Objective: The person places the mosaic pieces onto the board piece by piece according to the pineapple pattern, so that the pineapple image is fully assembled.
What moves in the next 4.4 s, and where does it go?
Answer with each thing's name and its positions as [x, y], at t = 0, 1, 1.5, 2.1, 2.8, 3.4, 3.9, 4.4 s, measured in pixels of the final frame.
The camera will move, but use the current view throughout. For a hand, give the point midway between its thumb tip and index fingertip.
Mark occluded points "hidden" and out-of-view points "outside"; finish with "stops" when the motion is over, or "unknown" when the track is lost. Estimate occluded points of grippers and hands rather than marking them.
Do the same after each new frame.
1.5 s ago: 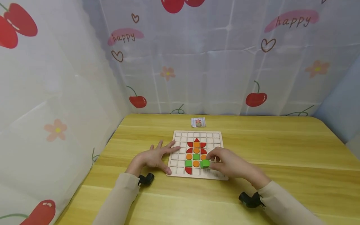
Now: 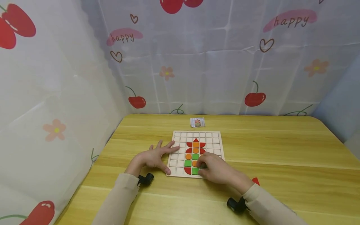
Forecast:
red quarter-circle mosaic piece: [256, 181] [256, 181] [253, 177] [252, 174] [253, 174] [252, 173] [229, 164] [207, 167]
right hand: [201, 169] [247, 177] [251, 178] [253, 177] [252, 175] [249, 175] [228, 167] [206, 169]

